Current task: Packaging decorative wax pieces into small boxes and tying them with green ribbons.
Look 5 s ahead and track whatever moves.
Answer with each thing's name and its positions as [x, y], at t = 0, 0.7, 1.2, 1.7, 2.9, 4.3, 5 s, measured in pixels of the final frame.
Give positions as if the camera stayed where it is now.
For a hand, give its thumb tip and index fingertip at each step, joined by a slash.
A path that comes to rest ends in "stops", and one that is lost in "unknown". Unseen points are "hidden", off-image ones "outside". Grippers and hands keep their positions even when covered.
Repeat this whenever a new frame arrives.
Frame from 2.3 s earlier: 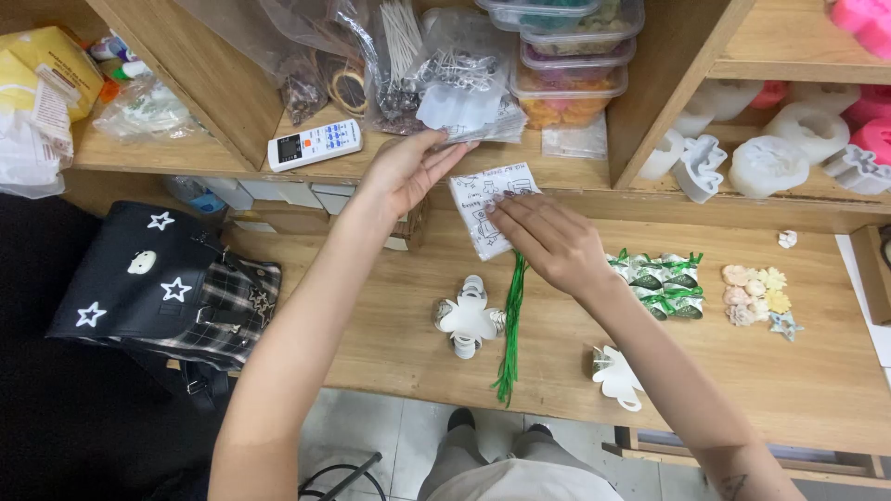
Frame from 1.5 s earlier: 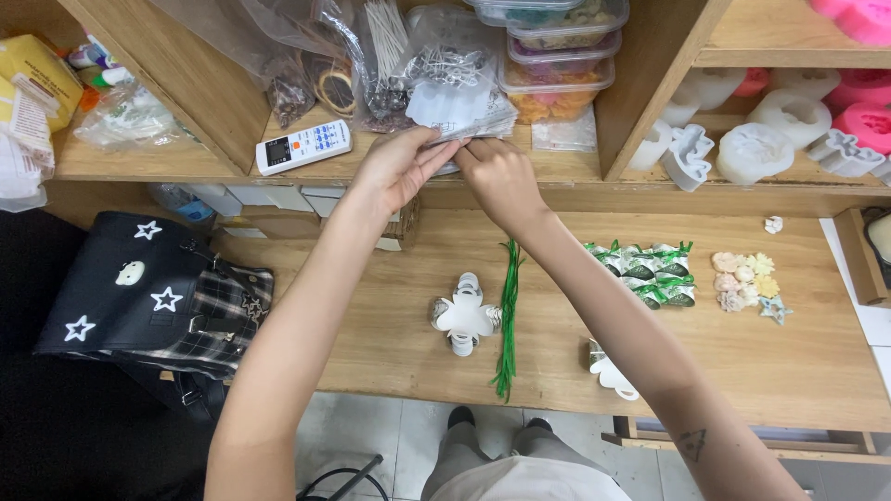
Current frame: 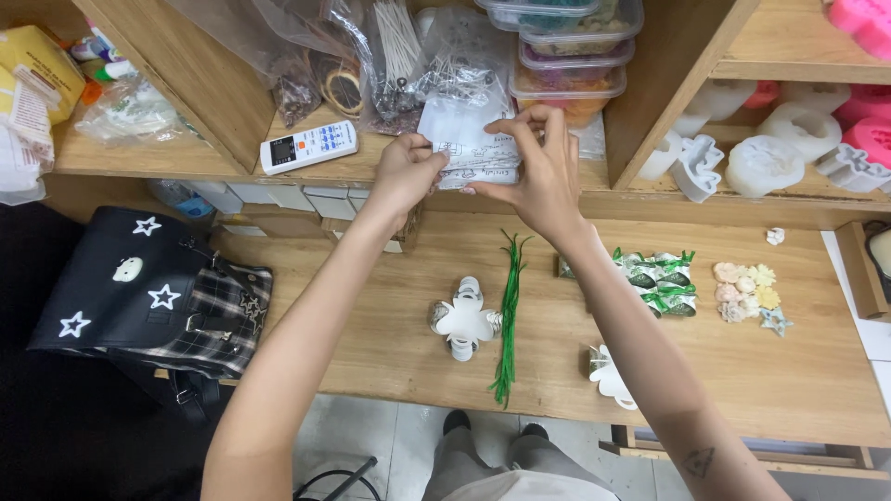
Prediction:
large stack of printed plastic bags: [469, 145] [472, 140] [469, 139] [462, 139] [448, 128] stops
left hand: [446, 154]/[436, 144] [442, 147]/[438, 148] [463, 200]/[419, 139] [455, 181]/[413, 132] [442, 160]/[411, 132] [450, 172]/[415, 137] [453, 172]/[403, 136]
right hand: [468, 193]/[494, 129] [471, 183]/[506, 120] [487, 186]/[508, 141] [486, 184]/[500, 139] [465, 149]/[480, 112] [474, 165]/[485, 127] [491, 158]/[504, 130]

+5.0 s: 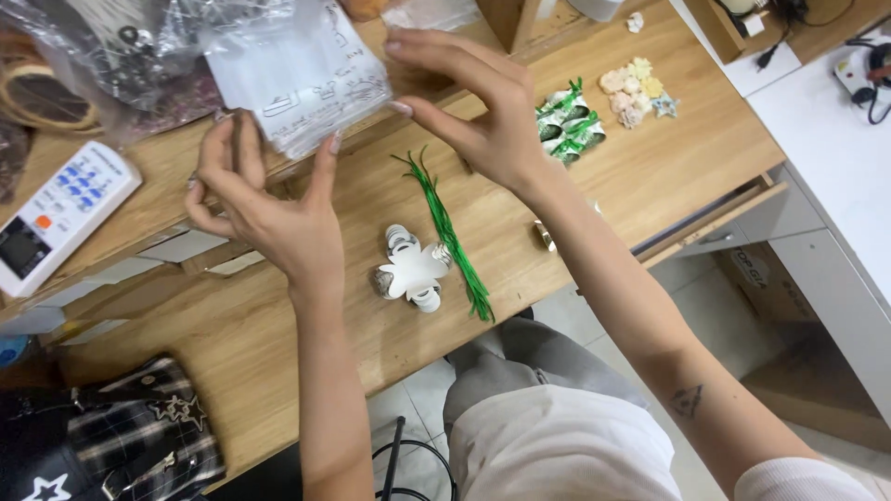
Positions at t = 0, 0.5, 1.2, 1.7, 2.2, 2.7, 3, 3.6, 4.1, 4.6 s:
large stack of printed plastic bags: [299, 77] [342, 118] stops
single unfolded petal box: [548, 235] [548, 235] [554, 247] [436, 278] [419, 278] [420, 289] [424, 289] [421, 288] [429, 286] [441, 287]
left hand: [335, 139]/[228, 122] [501, 274]/[490, 257] [534, 258]/[530, 232] [407, 293]/[396, 278] [391, 291]/[383, 272] [393, 275]/[389, 259] [391, 273]/[383, 264] [390, 286]/[376, 276] [386, 287]/[373, 278] [396, 290]/[384, 296]
right hand: [398, 104]/[399, 51] [588, 226]/[594, 198] [592, 234]/[586, 225] [486, 272]/[475, 260] [439, 263]/[429, 248] [424, 296]/[431, 271] [431, 278]/[453, 279] [427, 260]/[449, 273] [448, 255]/[457, 259] [459, 273]/[458, 264]

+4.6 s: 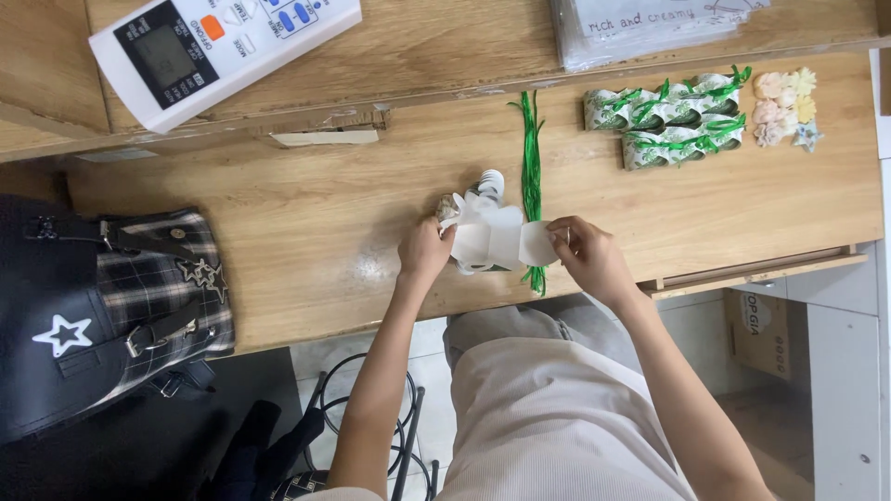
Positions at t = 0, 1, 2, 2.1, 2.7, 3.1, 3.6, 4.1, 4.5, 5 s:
single unfolded petal box: [498, 241] [486, 223] [473, 213] [466, 213] [461, 220] [471, 217] [489, 225] [509, 240] [516, 247] [533, 273]
stack of unfolded petal boxes: [480, 213] [485, 219] [471, 211] [464, 213] [459, 218] [469, 212] [491, 221] [508, 241] [514, 247] [531, 273]
left hand: [453, 228]/[437, 229] [461, 221]/[449, 185] [422, 212]/[429, 205] [422, 212]/[430, 205] [427, 217]/[471, 225] [450, 225]/[460, 221] [458, 244]/[461, 223] [456, 261]/[463, 231] [470, 272]/[479, 235] [503, 308]/[506, 295]
right hand: [553, 239]/[552, 229] [493, 248]/[507, 212] [548, 233]/[529, 217] [537, 236]/[521, 226] [528, 232]/[519, 211] [531, 238]/[535, 209] [511, 223]/[561, 163] [551, 213]/[534, 191] [551, 226]/[533, 212] [552, 235]/[544, 213]

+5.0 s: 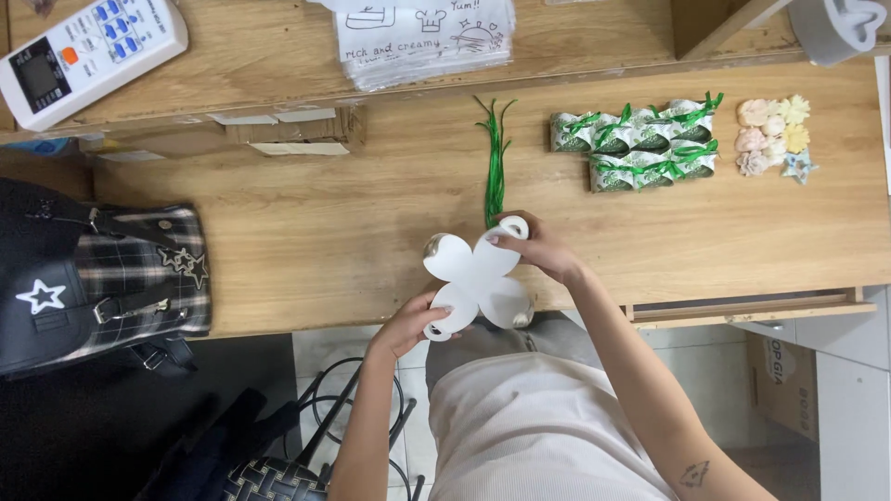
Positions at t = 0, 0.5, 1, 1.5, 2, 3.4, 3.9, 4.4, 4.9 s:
single unfolded petal box: [476, 278] [424, 230] [415, 225] [440, 257] stops
stack of unfolded petal boxes: [476, 278] [424, 230] [415, 225] [440, 257] stops
green and white gift box: [610, 173] [610, 173] [610, 173] [610, 173] [610, 173] [589, 278] [581, 270] stops
single green ribbon: [611, 167] [611, 167] [611, 167] [611, 167] [611, 167] [591, 280] [585, 273] stops
left hand: [449, 311]/[459, 300] [431, 259]/[436, 250] [418, 254]/[397, 249] [808, 427]/[788, 361] unknown
right hand: [498, 242]/[498, 221] [548, 246]/[545, 233] [588, 263]/[585, 255] [592, 267]/[591, 259] [625, 198]/[638, 171] [602, 297]/[607, 256] [609, 285]/[610, 292] [638, 274]/[636, 282] [661, 258]/[668, 249]

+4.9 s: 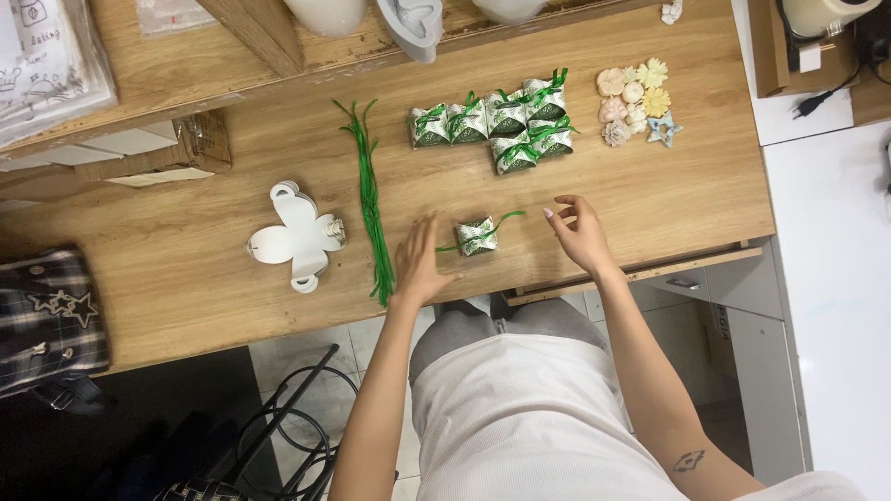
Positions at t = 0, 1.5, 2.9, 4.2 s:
green and white gift box: [477, 237] [495, 286] [456, 225] [471, 230]
single green ribbon: [480, 232] [489, 292] [532, 205] [400, 219]
left hand: [462, 271]/[429, 210] [477, 314]/[516, 234] [455, 247]/[439, 204] [388, 297]/[403, 302]
right hand: [545, 213]/[558, 203] [527, 300]/[507, 289] [568, 185]/[563, 187] [409, 154]/[403, 152]

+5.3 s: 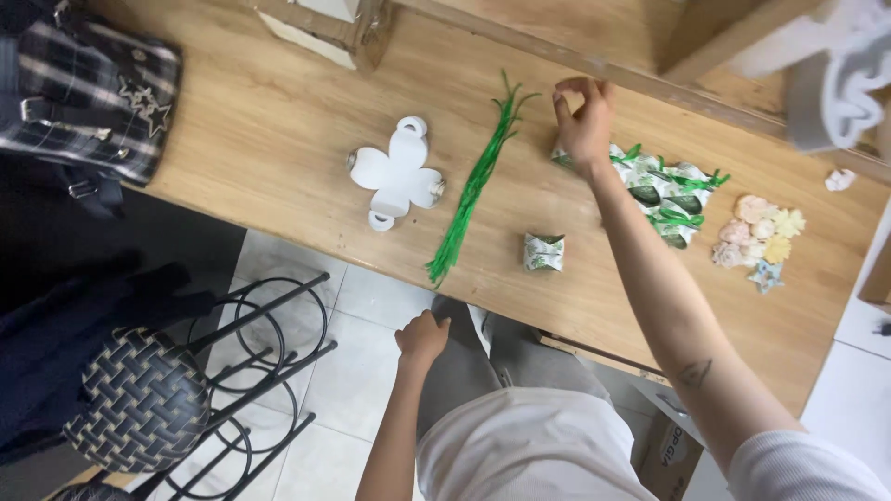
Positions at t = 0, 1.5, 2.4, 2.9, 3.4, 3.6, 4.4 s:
left hand: [448, 321]/[433, 325] [545, 273]/[528, 250] [541, 271]/[538, 249] [522, 282]/[524, 267] [547, 281]/[532, 250] [538, 267]/[524, 239] [532, 260]/[531, 236]
right hand: [559, 103]/[564, 96] [551, 251]/[567, 247] [549, 286]/[552, 290] [568, 264]/[558, 249] [556, 259]/[556, 253] [551, 253]/[556, 253] [561, 247]/[572, 251]

